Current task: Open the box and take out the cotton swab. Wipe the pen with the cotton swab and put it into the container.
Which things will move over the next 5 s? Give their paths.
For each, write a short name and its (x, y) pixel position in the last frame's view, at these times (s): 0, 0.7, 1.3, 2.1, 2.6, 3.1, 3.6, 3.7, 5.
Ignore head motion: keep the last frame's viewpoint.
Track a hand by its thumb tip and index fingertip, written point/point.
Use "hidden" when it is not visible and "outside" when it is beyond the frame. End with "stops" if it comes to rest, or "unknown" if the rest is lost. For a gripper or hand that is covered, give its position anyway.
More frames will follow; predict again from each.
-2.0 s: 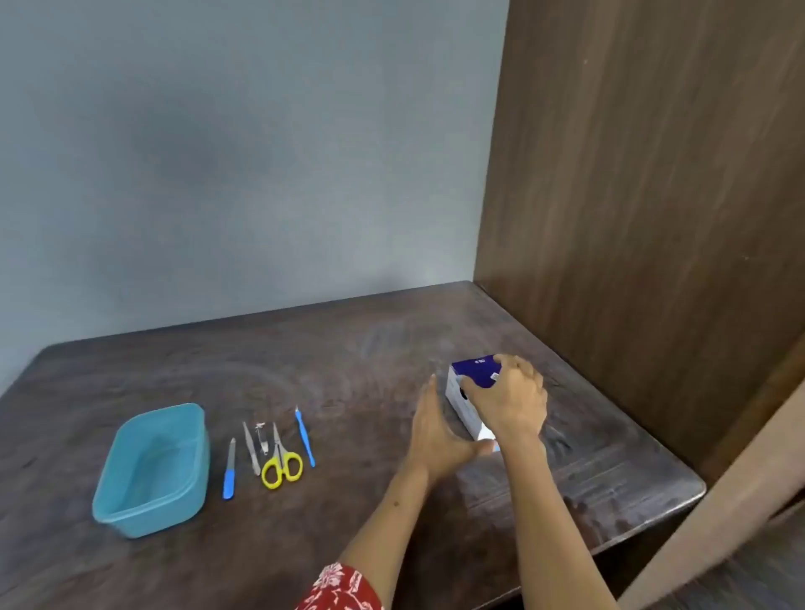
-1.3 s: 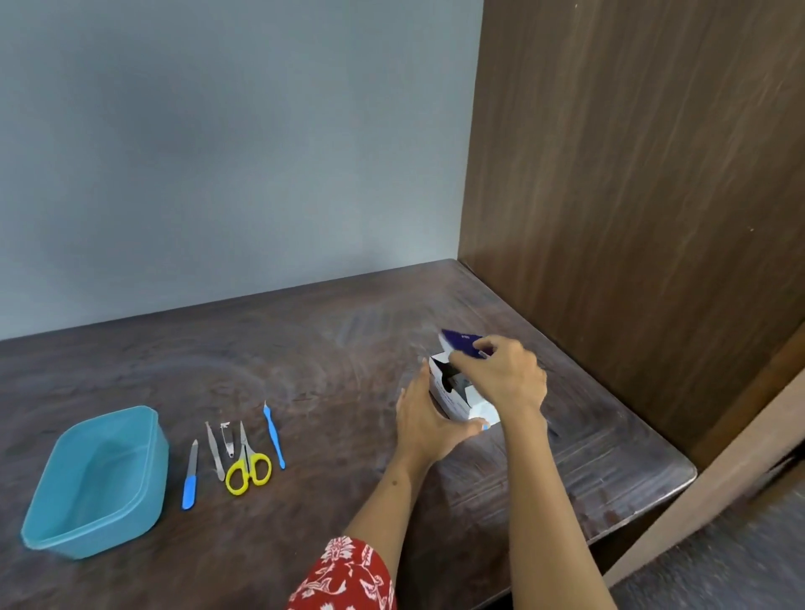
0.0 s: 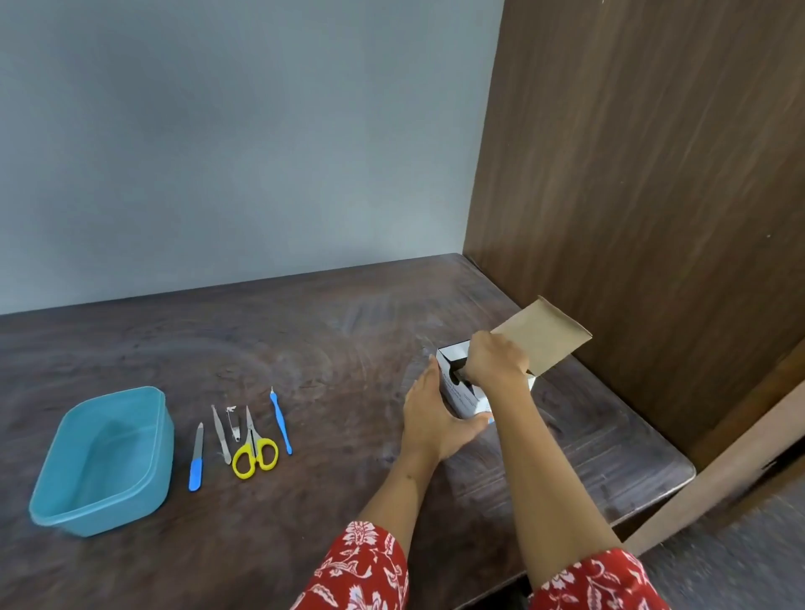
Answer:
small white cotton swab: hidden (468, 371) (468, 365) (506, 330) (499, 339) (491, 347) (474, 343) (445, 337) (285, 398)
blue pen-like tool: (280, 421) (280, 421) (280, 421) (280, 421) (280, 421) (280, 421) (280, 421) (280, 421) (273, 397)
left hand: (494, 415)/(446, 363) (494, 416)/(446, 358) (495, 417)/(453, 363) (494, 414)/(449, 357) (494, 413)/(446, 354) (494, 411)/(455, 360) (496, 430)/(452, 364) (460, 442)/(434, 379) (232, 437)/(238, 407)
right hand: (476, 370)/(479, 356) (480, 360)/(464, 360) (483, 358)/(470, 358) (494, 338)/(503, 322) (596, 322)/(573, 319) (469, 367)/(471, 360) (459, 359)/(465, 336) (443, 349)/(443, 321) (277, 416)/(283, 395)

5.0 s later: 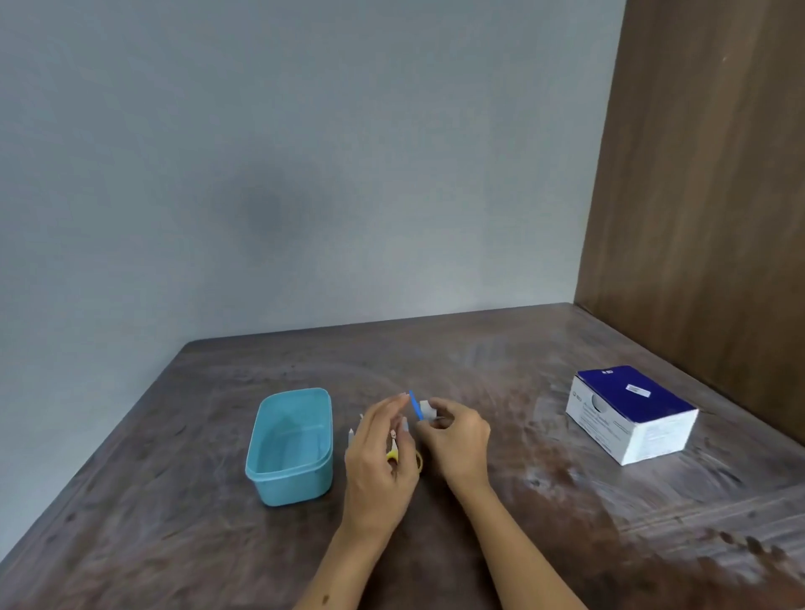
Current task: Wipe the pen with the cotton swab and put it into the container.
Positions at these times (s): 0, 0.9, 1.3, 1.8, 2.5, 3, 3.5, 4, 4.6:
small white cotton swab: (428, 410) (405, 413) (408, 416) (407, 416) (406, 418) (415, 405) (425, 399) (418, 401) (423, 394)
blue pen-like tool: (416, 409) (398, 409) (402, 406) (407, 410) (410, 408) (415, 415) stops
left hand: (401, 424)/(407, 398) (403, 441)/(400, 413) (407, 439)/(401, 405) (398, 448)/(406, 406) (396, 453)/(390, 403) (401, 457)/(414, 420) (419, 451)/(422, 423) (406, 452)/(414, 425) (407, 450)/(412, 422)
right hand: (421, 426)/(425, 408) (402, 428)/(401, 404) (419, 421)/(421, 401) (409, 412)/(440, 381) (408, 421)/(436, 394) (420, 409)/(450, 382) (425, 401)/(457, 384) (421, 404)/(451, 385) (428, 400)/(456, 375)

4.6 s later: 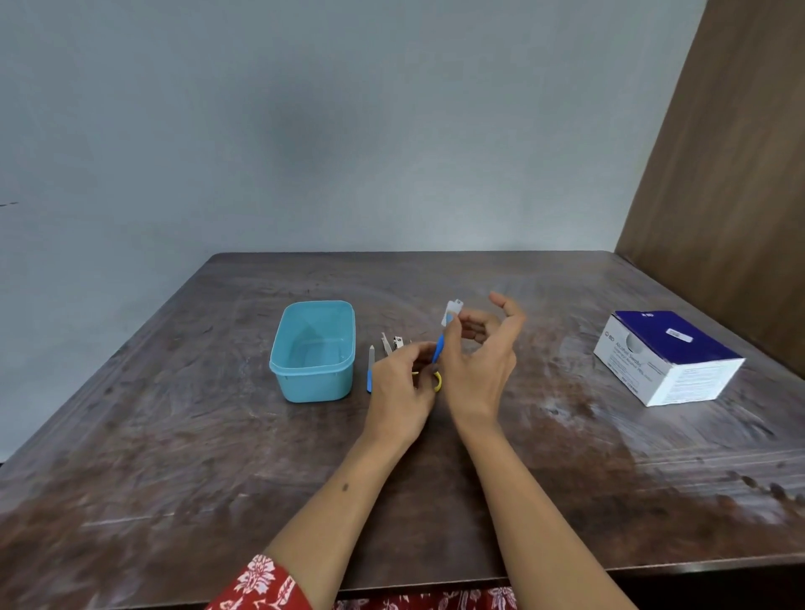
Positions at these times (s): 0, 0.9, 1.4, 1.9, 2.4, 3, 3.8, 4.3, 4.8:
small white cotton swab: (452, 311) (461, 307) (433, 319) (433, 323) (437, 328) (419, 337) hidden hidden hidden
blue pen-like tool: (444, 336) (442, 331) (434, 323) (437, 316) (440, 319) (411, 326) stops
left hand: (429, 365)/(436, 340) (415, 363)/(426, 337) (416, 358)/(427, 329) (422, 356)/(431, 337) (409, 338)/(408, 315) (402, 329)/(408, 318) stops
right hand: (456, 317)/(488, 294) (467, 314)/(503, 301) (438, 326)/(468, 301) (432, 330)/(467, 315) (430, 334)/(467, 321) (417, 348)/(422, 339) (420, 348)/(422, 343) stops

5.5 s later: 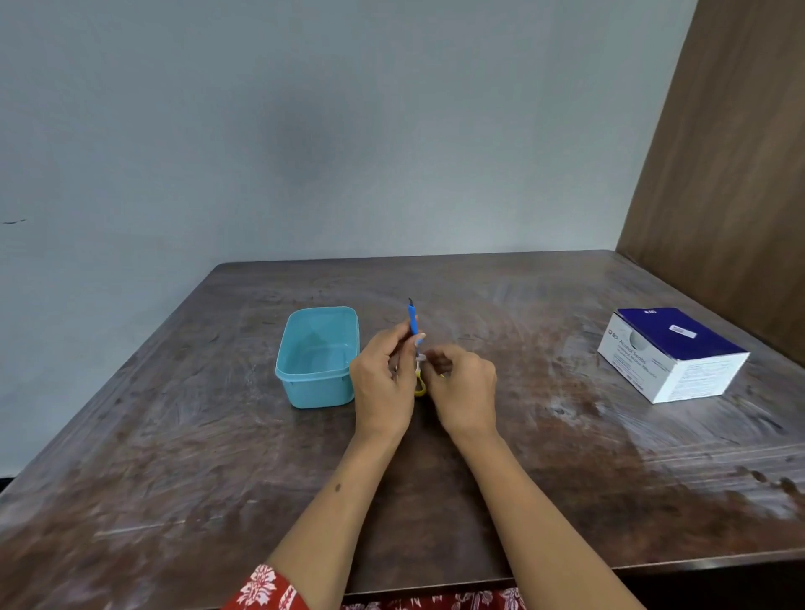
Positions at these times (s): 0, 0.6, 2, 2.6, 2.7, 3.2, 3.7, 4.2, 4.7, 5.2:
small white cotton swab: (421, 357) (429, 334) (455, 324) (452, 326) (450, 326) (461, 324) (453, 322) (455, 317) (461, 321) (453, 319)
blue pen-like tool: (415, 330) (426, 329) (440, 342) (437, 344) (435, 343) (441, 342) (436, 341) (438, 334) (442, 344) (439, 343)
left hand: (413, 339)/(415, 320) (421, 354)/(426, 321) (424, 358)/(433, 335) (418, 362)/(426, 333) (416, 362)/(425, 333) (416, 363)/(428, 335) (423, 356)/(430, 332) (417, 361)/(426, 336) stops
right hand: (423, 359)/(418, 354) (431, 341)/(431, 322) (454, 323)/(456, 320) (451, 326)/(452, 322) (450, 326)/(450, 324) (457, 324)/(461, 319) (443, 329)/(443, 325) (478, 321)/(445, 330) (457, 324)/(487, 309) (454, 326)/(462, 315)

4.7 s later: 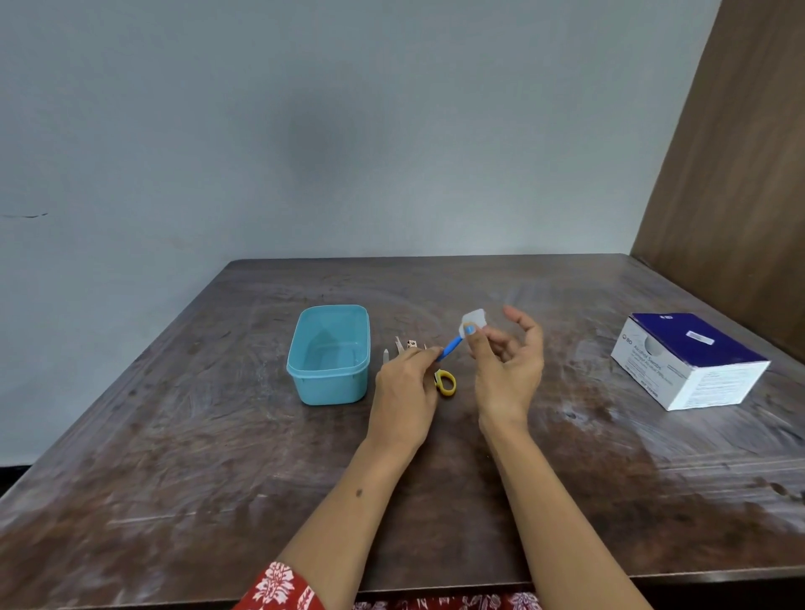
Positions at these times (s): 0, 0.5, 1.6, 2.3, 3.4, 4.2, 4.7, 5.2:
small white cotton swab: (473, 322) (465, 319) (484, 316) (456, 326) (430, 339) (440, 334) (444, 332) (445, 326)
blue pen-like tool: (453, 345) (450, 343) (458, 343) (445, 330) (429, 330) (443, 330) stops
right hand: (469, 325)/(500, 310) (465, 327)/(474, 316) (485, 319)/(484, 317) (448, 333)/(448, 324) (427, 346)/(430, 337) (451, 332)/(451, 327) (449, 332)/(449, 325) (448, 331)/(448, 322)

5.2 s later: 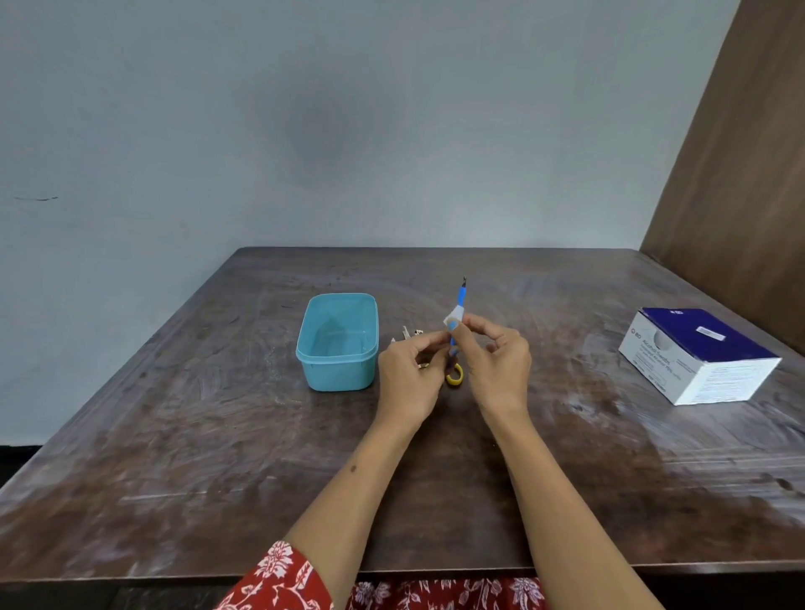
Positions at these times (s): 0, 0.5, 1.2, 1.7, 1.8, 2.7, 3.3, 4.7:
small white cotton swab: (454, 316) (445, 325) (444, 326) hidden hidden hidden (453, 344) (454, 335)
blue pen-like tool: (457, 316) (449, 307) (439, 308) (439, 320) (436, 317) (437, 316) (437, 312) (365, 343)
left hand: (447, 351)/(448, 329) (436, 348)/(449, 340) (439, 326)/(437, 308) (433, 326)/(435, 315) (432, 323)/(434, 314) (431, 322)/(434, 312) (432, 316)/(433, 308) (313, 317)/(311, 304)
right hand: (457, 320)/(457, 311) (443, 328)/(441, 320) (444, 333)/(441, 321) (438, 340)/(433, 330) (437, 343)/(433, 336) (436, 340)/(432, 333) (464, 344)/(456, 338) (462, 336)/(459, 328)

